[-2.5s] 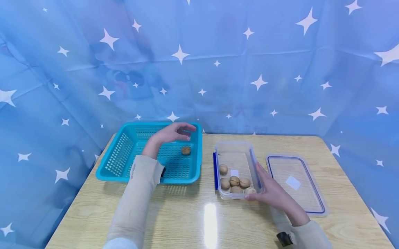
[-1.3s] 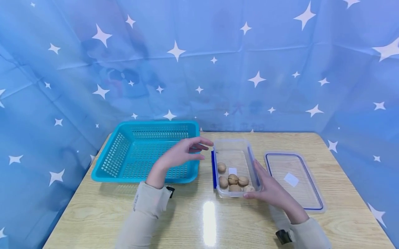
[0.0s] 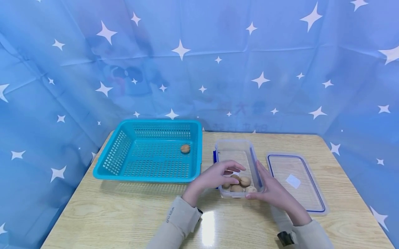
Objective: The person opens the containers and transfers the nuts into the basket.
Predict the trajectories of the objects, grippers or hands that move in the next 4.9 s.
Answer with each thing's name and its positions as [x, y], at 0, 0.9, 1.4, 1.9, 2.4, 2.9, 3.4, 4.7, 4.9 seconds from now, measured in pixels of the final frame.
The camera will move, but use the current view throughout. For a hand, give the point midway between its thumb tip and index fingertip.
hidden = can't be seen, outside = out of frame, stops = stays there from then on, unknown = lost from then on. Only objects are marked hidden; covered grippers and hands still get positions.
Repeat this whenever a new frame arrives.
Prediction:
brown walnut with dark marks: [236, 178] [236, 178] [244, 181] [247, 179] [250, 175] [250, 173] [249, 171] [240, 155] [233, 151]
left hand: [248, 176] [251, 178] [251, 180] [254, 180] [257, 175] [257, 172] [255, 170] [244, 154] [237, 149]

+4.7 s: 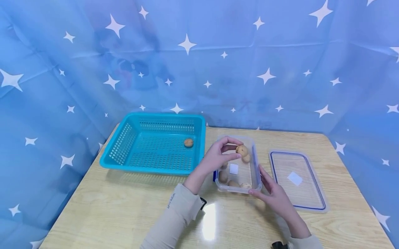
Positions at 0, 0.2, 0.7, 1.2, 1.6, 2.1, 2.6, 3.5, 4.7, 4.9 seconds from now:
brown walnut with dark marks: [242, 150] [236, 145] [224, 138] [209, 121] [192, 108] [186, 106] [186, 111] [188, 127] [194, 137] [194, 137]
left hand: [246, 150] [240, 145] [228, 137] [213, 120] [197, 107] [190, 105] [191, 110] [194, 126] [193, 133] [193, 131]

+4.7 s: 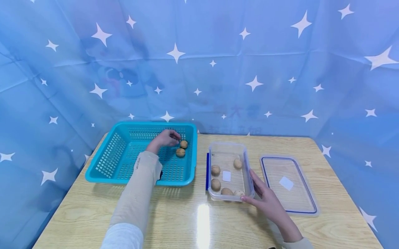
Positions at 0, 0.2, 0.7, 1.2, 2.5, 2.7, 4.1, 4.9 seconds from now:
left hand: [184, 140] [184, 139] [184, 132] [185, 126] [204, 128] [208, 135] [245, 179] [248, 191]

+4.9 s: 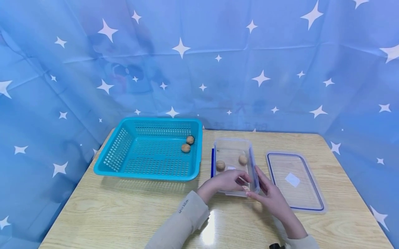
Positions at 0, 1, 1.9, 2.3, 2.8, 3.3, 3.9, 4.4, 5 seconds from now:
pale walnut: [245, 189] [247, 188] [249, 175] [250, 172] [244, 153] [223, 123] [196, 105] [184, 116] [186, 134]
left hand: [253, 187] [254, 190] [256, 175] [256, 171] [249, 151] [228, 122] [200, 104] [189, 115] [191, 133]

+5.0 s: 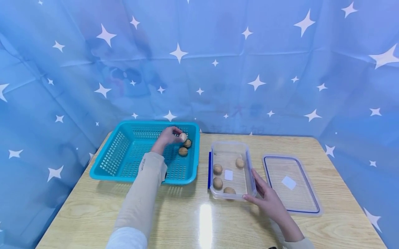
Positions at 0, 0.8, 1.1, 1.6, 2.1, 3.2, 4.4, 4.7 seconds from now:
pale walnut: [183, 137] [180, 143] stops
left hand: [188, 136] [186, 141] [187, 139] [187, 133] [192, 126] [206, 136] [245, 176] [250, 183]

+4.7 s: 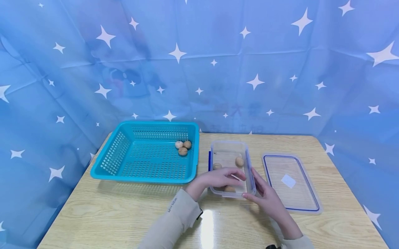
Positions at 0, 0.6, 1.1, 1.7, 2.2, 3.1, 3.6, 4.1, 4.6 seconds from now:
tan walnut: [230, 189] [243, 189] [245, 188] [244, 184] [245, 174] [231, 139] [195, 109] [171, 108] [169, 122]
left hand: [250, 181] [252, 191] [252, 189] [252, 183] [252, 174] [235, 140] [199, 111] [175, 107] [173, 120]

